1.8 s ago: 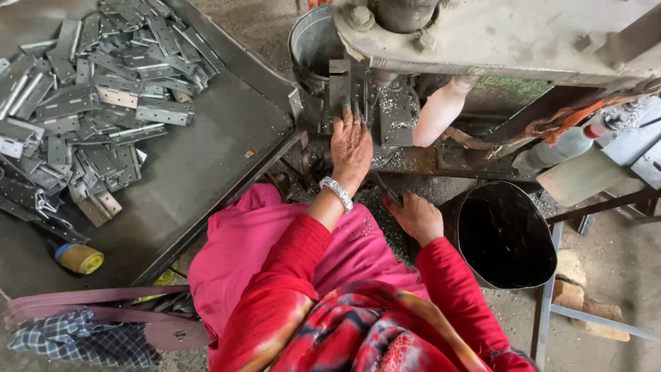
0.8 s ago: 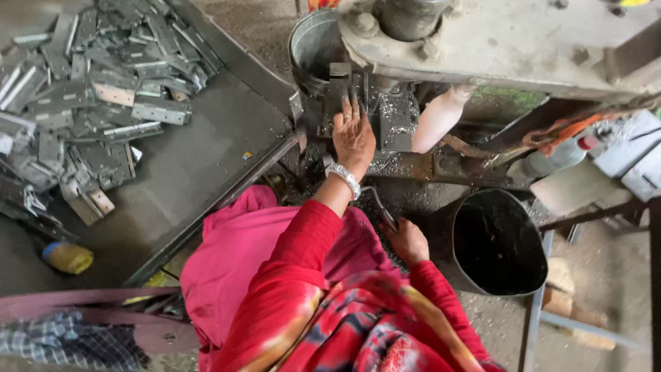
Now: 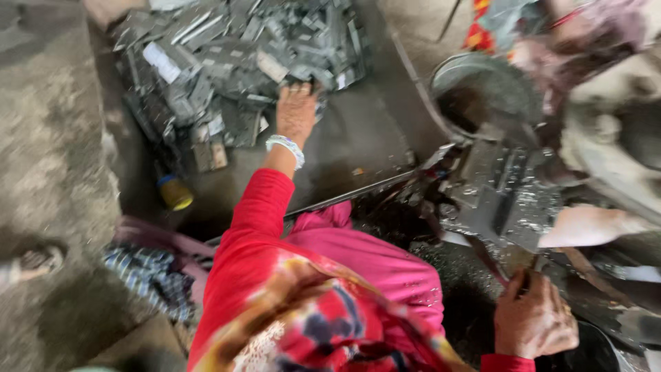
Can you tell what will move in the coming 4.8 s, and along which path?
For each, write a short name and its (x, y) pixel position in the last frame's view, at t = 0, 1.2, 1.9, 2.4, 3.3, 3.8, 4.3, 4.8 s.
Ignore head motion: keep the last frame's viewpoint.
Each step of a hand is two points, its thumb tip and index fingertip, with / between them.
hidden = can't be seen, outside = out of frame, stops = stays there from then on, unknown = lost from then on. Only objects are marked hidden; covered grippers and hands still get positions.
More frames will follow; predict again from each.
bent metal lever handle: (492, 265) (488, 257) (487, 255) (487, 253) (468, 255) (466, 255) (457, 261) (461, 262)
steel hinges: hidden hidden hidden (347, 148) (410, 168) (485, 160) stops
left hand: (319, 109)/(319, 84) (321, 135)/(298, 116) (302, 161)/(298, 143) (334, 168)/(334, 166) (397, 168)/(403, 155) (458, 220)/(457, 204) (463, 202)/(463, 180) (467, 200)/(467, 186)
right hand: (522, 270)/(527, 283) (516, 265)/(523, 271) (499, 266)/(508, 275) (500, 273)/(510, 276) (470, 268)/(488, 268) (451, 271)/(478, 262) (449, 279)/(469, 281) (454, 277)/(467, 292)

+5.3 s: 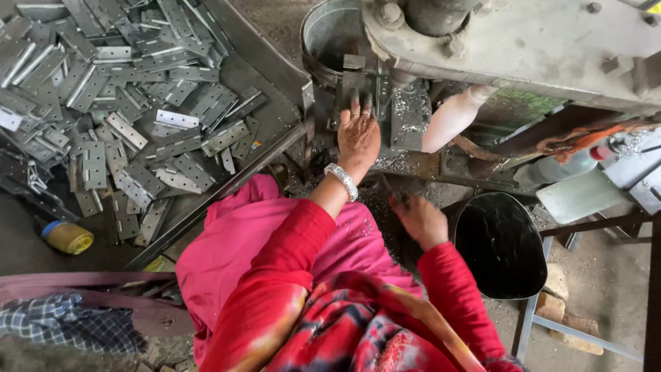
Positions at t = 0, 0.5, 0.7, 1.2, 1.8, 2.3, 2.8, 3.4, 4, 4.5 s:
bent metal lever handle: (390, 192) (390, 212) (388, 206) (392, 202) (405, 186) (395, 177) (389, 202) (389, 187) (390, 207) (400, 192)
steel hinges: (376, 91) (373, 86) (376, 83) (375, 77) (384, 96) (376, 101) (373, 90) (373, 88) (376, 80) hidden
left hand: (370, 128)/(368, 120) (374, 118)/(371, 101) (372, 119)/(369, 104) (374, 108)/(373, 93) (403, 127)/(404, 118) (387, 144)/(371, 128) (376, 135)/(372, 119) (373, 116)/(370, 106) (380, 110)/(375, 91) (268, 118)/(251, 108)
right hand: (395, 206)/(411, 213) (387, 213)/(403, 213) (384, 215)/(398, 222) (388, 213)/(405, 214) (409, 179)/(417, 180) (403, 175)/(415, 178) (386, 211)/(402, 218) (392, 206)/(409, 208) (389, 218)/(402, 220) (409, 182)/(428, 179)

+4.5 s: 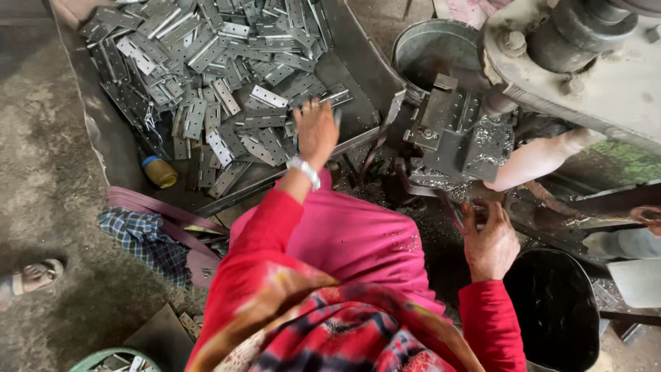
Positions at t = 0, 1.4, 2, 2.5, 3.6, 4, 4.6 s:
bent metal lever handle: (453, 212) (451, 220) (446, 220) (441, 221) (436, 232) (438, 230) (449, 211)
steel hinges: (328, 99) (446, 199) (455, 114) (460, 104) (456, 105) (456, 101) (447, 143)
left hand: (339, 111)/(326, 98) (447, 203)/(459, 182) (447, 161)/(444, 140) (444, 151)/(444, 134) (451, 132)/(449, 120) (452, 126)/(450, 116) (433, 180)/(437, 175)
right hand: (466, 204)/(486, 206) (450, 220)/(461, 210) (440, 225)/(458, 221) (436, 227)/(449, 235) (433, 237)/(443, 246) (438, 229)/(451, 240) (460, 208)/(471, 210)

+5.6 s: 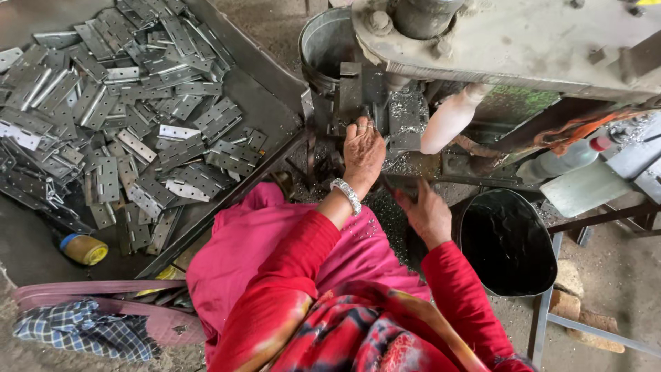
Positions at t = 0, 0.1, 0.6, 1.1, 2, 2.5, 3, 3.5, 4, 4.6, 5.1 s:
bent metal lever handle: (391, 189) (396, 211) (394, 207) (390, 205) (391, 208) (395, 202) (397, 194) (397, 192) (393, 187) (391, 206) (391, 201)
steel hinges: (373, 112) (373, 110) (371, 109) (369, 104) (372, 91) (375, 82) hidden hidden hidden hidden hidden
steel hinges: hidden hidden hidden hidden hidden hidden hidden (243, 154) (370, 105) (367, 88) (363, 82)
left hand: (376, 142)/(371, 137) (377, 137)/(372, 133) (373, 148)/(367, 147) (374, 149)/(369, 150) (370, 123)/(368, 121) (375, 111)/(371, 110) (250, 145)/(238, 133) (230, 151)/(230, 140) (372, 157)/(376, 138) (371, 136)/(367, 138) (371, 120)/(366, 98)
right hand: (397, 197)/(412, 193) (393, 209)/(408, 213) (393, 210)/(404, 219) (389, 217)/(399, 223) (389, 213)/(402, 220) (389, 214)/(404, 220) (408, 198)/(422, 195) (408, 196)/(421, 194) (397, 192)/(412, 191) (387, 213)/(402, 215) (389, 212)/(403, 215)

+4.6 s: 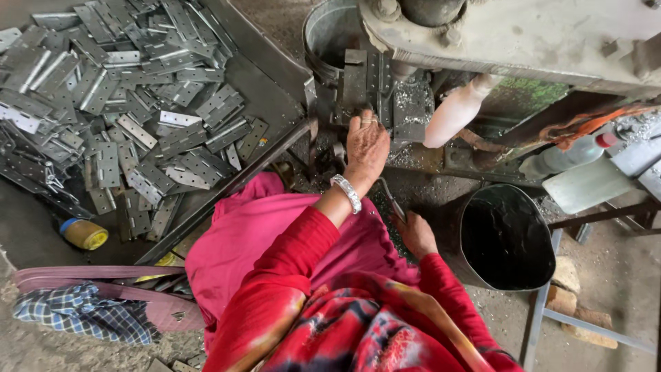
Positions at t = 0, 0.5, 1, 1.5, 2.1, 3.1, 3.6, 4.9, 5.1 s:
bent metal lever handle: (396, 208) (395, 203) (400, 208) (400, 202) (403, 193) (399, 210) (394, 202) (403, 194) (404, 191)
steel hinges: (378, 88) (374, 82) (382, 86) (381, 80) (389, 101) (384, 109) (382, 105) hidden hidden
left hand: (379, 137)/(375, 139) (381, 121)/(376, 98) (381, 123)/(376, 103) (383, 109)/(381, 94) (401, 130)/(399, 128) (383, 146)/(380, 146) (376, 129)/(374, 132) (228, 115)/(223, 109) (228, 115)/(223, 106)
right hand: (391, 215)/(405, 218) (393, 214)/(407, 217) (391, 216)/(407, 223) (395, 211)/(411, 218) (397, 204)/(415, 205) (396, 217)/(411, 222) (401, 213)/(415, 219) (415, 186)/(425, 186) (414, 185)/(424, 183)

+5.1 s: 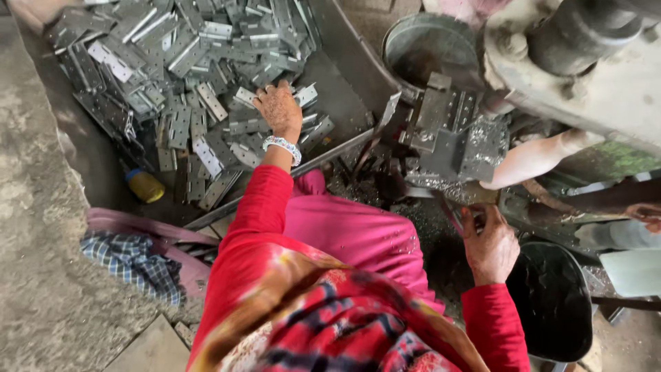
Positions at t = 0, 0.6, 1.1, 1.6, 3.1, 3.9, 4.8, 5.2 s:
bent metal lever handle: (451, 215) (448, 213) (442, 209) (433, 221) (451, 211) (444, 206) (435, 235) (432, 234)
steel hinges: (303, 97) (446, 124) (453, 114) (453, 111) (431, 161) (446, 120) (449, 129) (449, 119)
left hand: (286, 98)/(283, 89) (438, 171)/(442, 152) (438, 159)/(434, 157) (443, 158)/(438, 150) (421, 172)/(426, 164) (441, 156)/(434, 150) (435, 166)/(438, 146) (446, 153)/(449, 138)
right hand: (464, 211)/(474, 212) (456, 208)/(467, 207) (446, 218)/(467, 221) (435, 240)/(449, 248) (465, 203)/(479, 202) (451, 208)/(472, 203) (424, 244)/(436, 253) (428, 241)/(438, 251)

